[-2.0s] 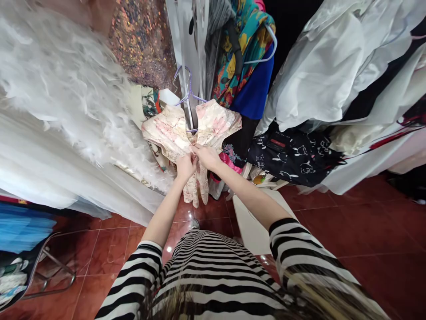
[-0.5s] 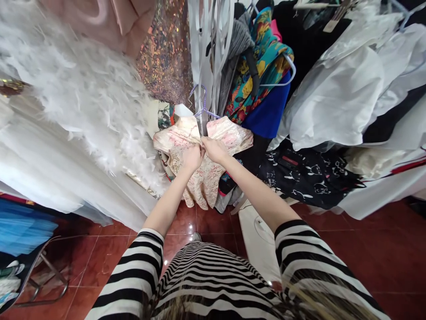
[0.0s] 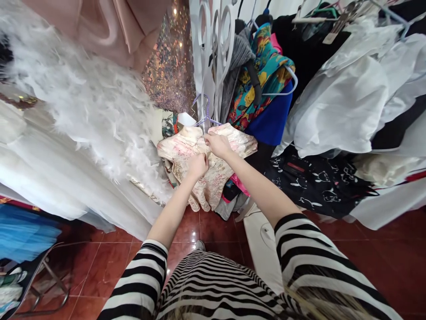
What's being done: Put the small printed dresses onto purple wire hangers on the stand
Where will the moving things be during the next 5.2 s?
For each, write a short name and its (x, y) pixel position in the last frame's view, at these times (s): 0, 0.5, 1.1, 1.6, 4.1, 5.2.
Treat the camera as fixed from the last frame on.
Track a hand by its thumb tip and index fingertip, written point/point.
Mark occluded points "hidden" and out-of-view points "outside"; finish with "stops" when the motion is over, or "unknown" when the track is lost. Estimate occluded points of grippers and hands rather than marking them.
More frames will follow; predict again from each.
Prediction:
left hand: (205, 160)/(203, 161) (204, 163)/(202, 164) (201, 160)/(200, 162) (195, 153)/(199, 137) (165, 138)/(170, 136) (173, 139)/(176, 139)
right hand: (208, 143)/(202, 144) (205, 130)/(200, 133) (204, 132)/(201, 130) (210, 143)/(200, 132) unknown

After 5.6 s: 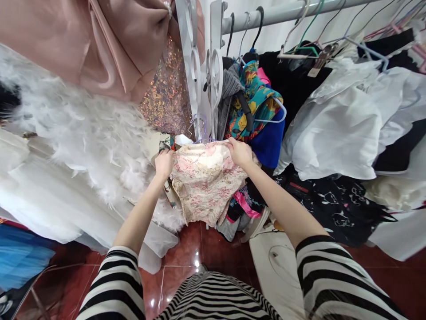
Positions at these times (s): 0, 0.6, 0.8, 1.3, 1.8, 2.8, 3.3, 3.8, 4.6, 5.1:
cream and pink floral dress: (208, 180) (212, 174) (215, 176) (216, 179) (219, 176) (218, 175) (220, 174) (219, 172) (215, 183) (224, 195)
purple wire hanger: (206, 140) (211, 132) (212, 134) (213, 135) (214, 131) (214, 125) (215, 125) (217, 121) (216, 144) (225, 162)
left hand: (170, 155)/(175, 155) (173, 146)/(179, 147) (178, 151)/(183, 150) (177, 151)/(183, 150) (180, 147)/(187, 147) (182, 146)/(190, 143) (184, 145)/(190, 142) (180, 141)/(189, 136) (181, 156)/(188, 154) (193, 164)/(196, 161)
right hand: (225, 144)/(224, 146) (232, 137)/(234, 139) (234, 138)/(234, 139) (219, 137)/(216, 138) (223, 131)/(218, 134) (206, 116)/(205, 109) (206, 111)/(204, 111) (208, 87)/(202, 105) (206, 116)/(211, 136) (216, 131)/(202, 142)

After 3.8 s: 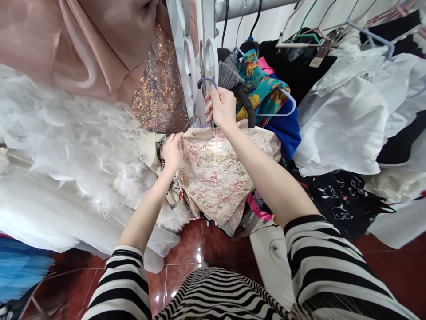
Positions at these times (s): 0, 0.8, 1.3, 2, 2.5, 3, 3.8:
cream and pink floral dress: (218, 173) (215, 185) (225, 197) (251, 263) (197, 229) (198, 191) (205, 180)
purple wire hanger: (214, 119) (214, 144) (223, 162) (221, 181) (171, 176) (181, 159) (193, 139)
left hand: (176, 142)/(185, 135) (177, 158)/(185, 155) (190, 165)/(194, 162) (213, 165)/(226, 169) (172, 188)/(176, 188) unknown
right hand: (203, 83)/(197, 103) (203, 115)/(209, 136) (214, 131)/(199, 143) (209, 150)/(189, 142) (183, 173)/(176, 170) (221, 149)/(219, 152) (231, 149)/(228, 153)

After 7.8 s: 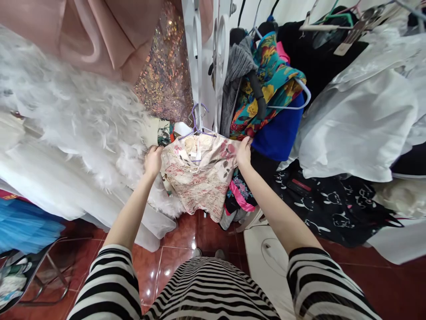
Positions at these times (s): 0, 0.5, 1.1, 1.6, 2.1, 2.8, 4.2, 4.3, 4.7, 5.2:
left hand: (158, 154)/(165, 149) (158, 152)/(164, 151) (156, 152)/(161, 152) (153, 153)/(157, 151) (149, 157)/(148, 154) (177, 141)/(176, 139) (195, 170)/(200, 169) (194, 170)/(199, 168) (184, 172)/(188, 169) (176, 177)/(182, 172)
right hand: (237, 138)/(236, 135) (236, 149)/(225, 142) (230, 146)/(226, 148) (229, 143)/(234, 150) (233, 144)/(235, 151) (213, 138)/(213, 139) (225, 161)/(234, 158) unknown

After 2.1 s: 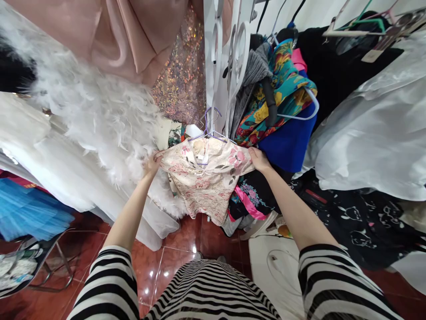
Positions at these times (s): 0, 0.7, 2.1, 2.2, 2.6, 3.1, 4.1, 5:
left hand: (159, 157)/(158, 153) (187, 142)/(186, 140) (204, 172)/(208, 172) (202, 173)/(207, 171) (192, 174)/(196, 171) (184, 178)/(189, 174) (174, 183)/(171, 186) (176, 179)/(176, 166)
right hand: (244, 149)/(245, 156) (224, 142)/(223, 142) (234, 166)/(244, 162) unknown

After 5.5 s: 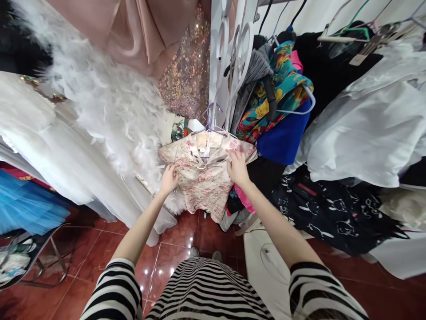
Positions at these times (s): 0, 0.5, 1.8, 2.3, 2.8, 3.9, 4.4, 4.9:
purple wire hanger: (208, 129) (207, 129) (202, 120) (203, 120) (203, 121) (203, 124) (205, 127) (206, 129)
pale lavender wire hanger: (222, 132) (222, 132) (222, 122) (228, 126) (230, 124) (232, 134) (233, 149) (210, 133)
left hand: (176, 174)/(180, 166) (188, 140)/(194, 134) (185, 125)/(188, 124) (185, 124)/(189, 125) (186, 124)/(190, 125) (189, 129)/(192, 131) (189, 132)/(192, 133) (190, 133)/(192, 133)
right hand: (226, 161)/(220, 151) (219, 131)/(215, 132) (239, 125)/(234, 128) (239, 128)/(240, 135) (245, 126)/(239, 127) (252, 142)/(240, 141) (254, 132)/(241, 130) (227, 116)/(220, 118)

